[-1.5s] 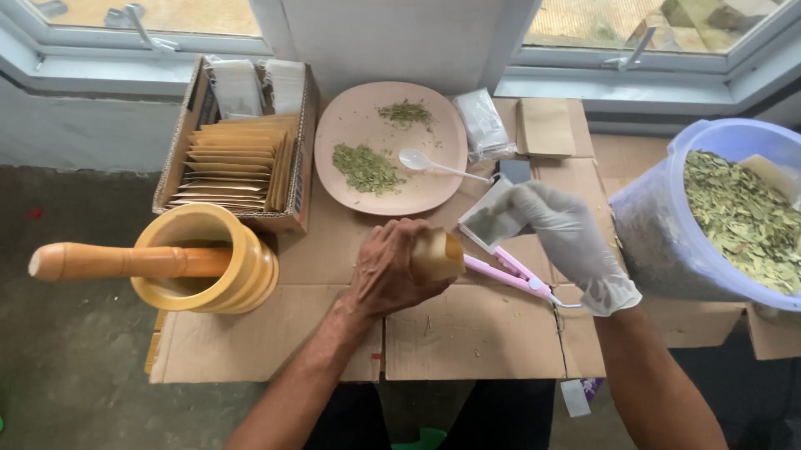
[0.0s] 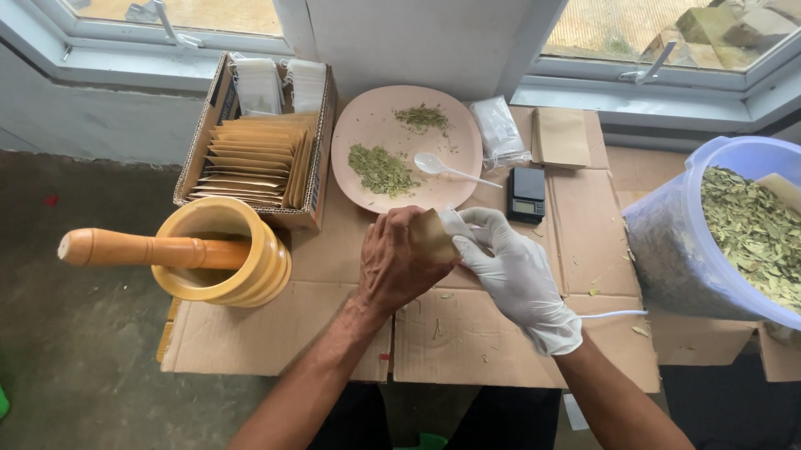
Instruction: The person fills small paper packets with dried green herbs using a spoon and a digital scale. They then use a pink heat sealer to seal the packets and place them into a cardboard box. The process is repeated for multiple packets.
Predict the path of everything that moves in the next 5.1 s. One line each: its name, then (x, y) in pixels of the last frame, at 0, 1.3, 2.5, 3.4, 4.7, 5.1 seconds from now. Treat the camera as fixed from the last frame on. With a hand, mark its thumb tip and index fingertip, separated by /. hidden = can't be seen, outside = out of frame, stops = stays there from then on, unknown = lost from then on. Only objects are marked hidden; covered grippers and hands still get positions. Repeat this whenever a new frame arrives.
brown paper packet: (432, 239) (433, 242) (435, 243) (432, 253) stops
left hand: (453, 259)/(420, 211) (450, 257)/(433, 218) (404, 218)/(431, 209) (397, 217)/(433, 214) (409, 242)/(443, 230) (412, 250)/(458, 233)
right hand: (450, 240)/(453, 215) (421, 258)/(426, 265) (445, 258)/(438, 243) (441, 279)/(436, 249) (455, 271)/(440, 252) (450, 282)/(424, 258)

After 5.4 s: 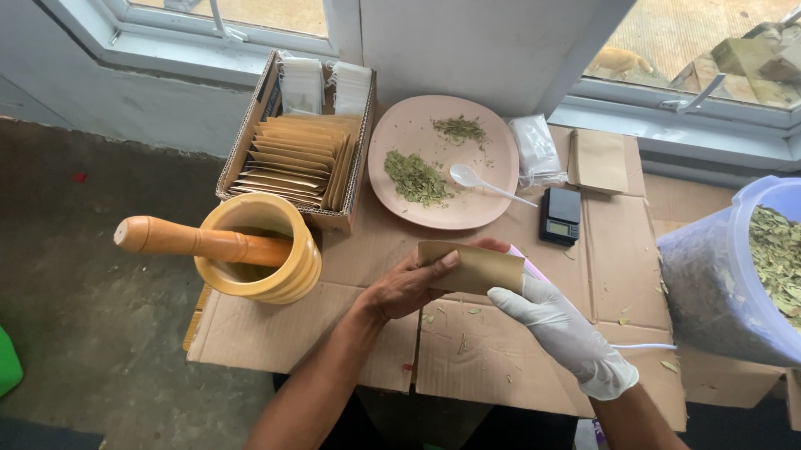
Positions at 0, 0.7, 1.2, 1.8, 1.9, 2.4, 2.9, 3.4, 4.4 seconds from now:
brown paper packet: (472, 269) (467, 260) (464, 257) (465, 253) (464, 253) (462, 316) (460, 309) (472, 275) (469, 263)
left hand: (458, 257)/(496, 249) (449, 254)/(485, 232) (444, 248)/(479, 228) (442, 241)/(477, 241) (436, 245)/(478, 243) (467, 297)/(485, 277) (471, 277)/(476, 276) (467, 266)/(475, 241) (451, 246)/(468, 246)
right hand: (488, 289)/(469, 248) (530, 276)/(512, 259) (525, 272)/(526, 267) (511, 267)/(505, 268) (513, 265)/(509, 267) (497, 301)/(501, 306) (482, 291)/(479, 278) (483, 275)/(492, 261) (496, 264)/(490, 243)

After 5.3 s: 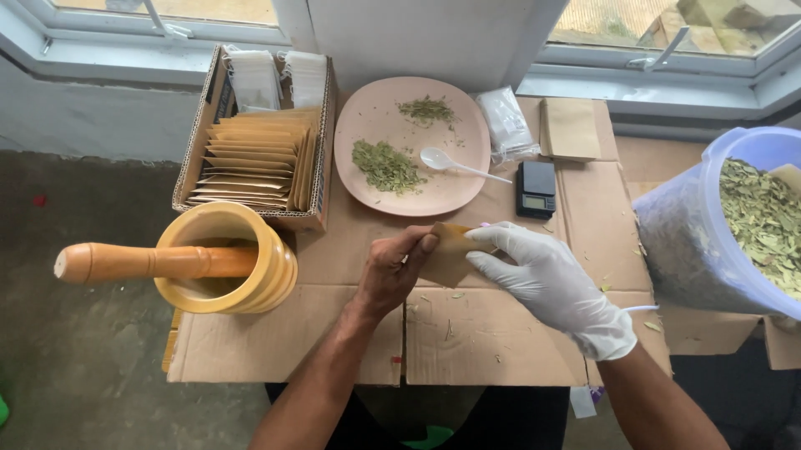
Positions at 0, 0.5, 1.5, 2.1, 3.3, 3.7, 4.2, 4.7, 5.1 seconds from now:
brown paper packet: (448, 255) (446, 249) (437, 278) (444, 295) (443, 298) (443, 304) (443, 298) (459, 256) (459, 253)
pink heat sealer: (498, 262) (498, 262) (498, 262) (498, 262) (498, 262) (498, 262) (498, 262) (498, 262) (526, 265)
left hand: (431, 240)/(442, 237) (439, 241)/(439, 241) (454, 246)/(452, 236) (452, 249)/(453, 244) (444, 256)/(449, 251) (448, 261)/(452, 257) (458, 257)/(461, 243) (454, 252)/(459, 245) (458, 249)/(460, 246)
right hand: (472, 258)/(462, 238) (467, 249)/(479, 204) (454, 245)/(453, 250) (462, 252)/(458, 246) (471, 261)/(464, 253) (460, 267)/(460, 254) (458, 252)/(459, 255) (521, 236)/(524, 215) (510, 298)/(532, 247)

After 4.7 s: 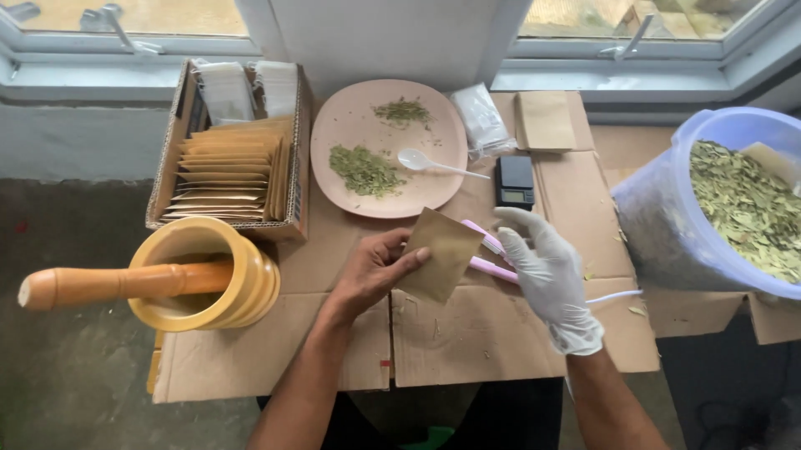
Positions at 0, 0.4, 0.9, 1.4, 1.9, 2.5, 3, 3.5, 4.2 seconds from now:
brown paper packet: (438, 255) (438, 252) (446, 255) (457, 268) (457, 272) (455, 270) (450, 269) (450, 270) (442, 261)
pink heat sealer: (501, 255) (510, 259) (556, 242) (517, 251) (510, 251) (507, 249) (502, 247) (502, 246) (482, 235)
left hand: (433, 252)/(438, 244) (437, 249)/(439, 245) (445, 250)/(447, 251) (453, 264)/(452, 267) (454, 265)/(455, 259) (448, 269)/(450, 268) (454, 270)/(452, 273) (454, 271)/(451, 276) (446, 248)/(450, 238)
right hand: (500, 231)/(502, 210) (495, 294)/(514, 241) (539, 274)/(553, 232) (498, 283)/(505, 245) (495, 278)/(499, 249) (494, 274)/(498, 250) (494, 272)/(495, 249) (493, 270)/(494, 248) (473, 253)/(476, 231)

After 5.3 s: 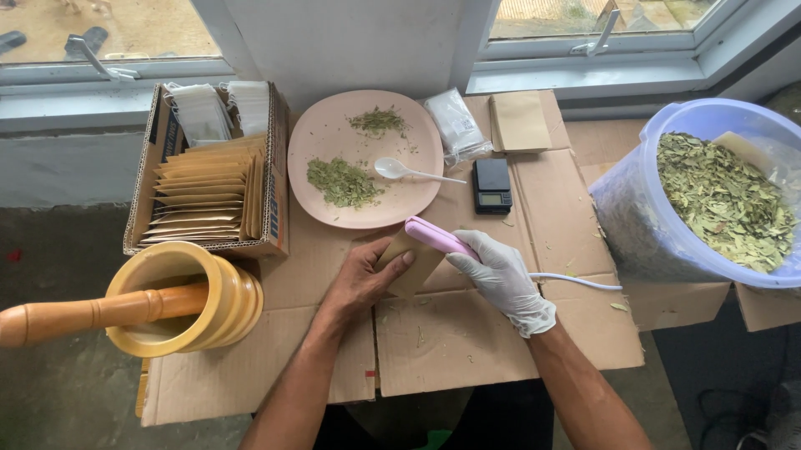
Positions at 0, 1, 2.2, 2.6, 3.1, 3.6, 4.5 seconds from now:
brown paper packet: (414, 262) (415, 265) (414, 264) (415, 265) (413, 267) (403, 255) (388, 244)
pink heat sealer: (444, 240) (444, 241) (445, 241) (445, 241) (444, 242) (499, 227) (476, 269)
left hand: (416, 256)/(418, 259) (423, 256)/(423, 262) (418, 256)/(421, 259) (419, 259)/(421, 259) (418, 257)/(423, 255) (410, 252)/(410, 251) (366, 223)/(388, 227)
right hand: (447, 255)/(448, 236) (446, 255)/(449, 235) (447, 256)/(449, 236) (447, 256)/(449, 236) (448, 257)/(449, 233) (495, 249)/(506, 215) (411, 278)/(412, 260)

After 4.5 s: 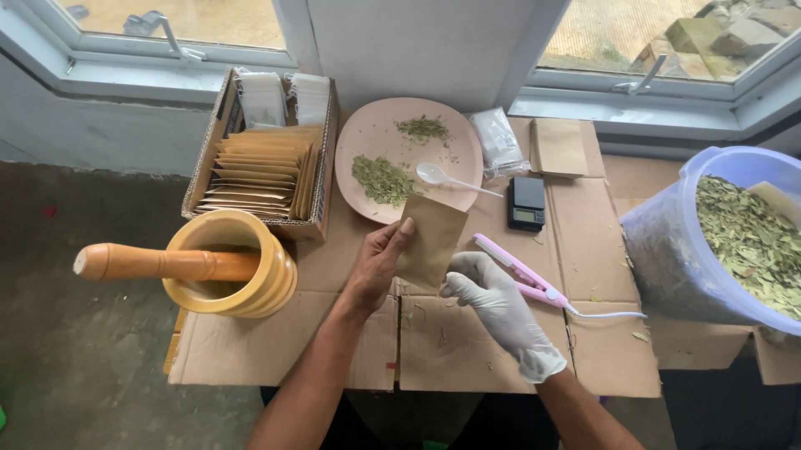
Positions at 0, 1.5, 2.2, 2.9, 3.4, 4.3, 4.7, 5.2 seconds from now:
brown paper packet: (429, 241) (303, 108) (263, 108) (265, 118) (267, 118) (264, 124) stops
left hand: (412, 218)/(431, 225) (280, 82)/(288, 88) (240, 83)/(252, 91) (238, 95)/(253, 96) (243, 98)/(251, 96) (240, 101)/(252, 102) (237, 96)/(247, 101) (241, 94)/(250, 101)
right hand: (446, 276)/(447, 260) (512, 260)/(503, 242) (490, 304)/(480, 288) (495, 301)/(484, 288) (495, 301)/(484, 287) (499, 303)/(486, 285) stops

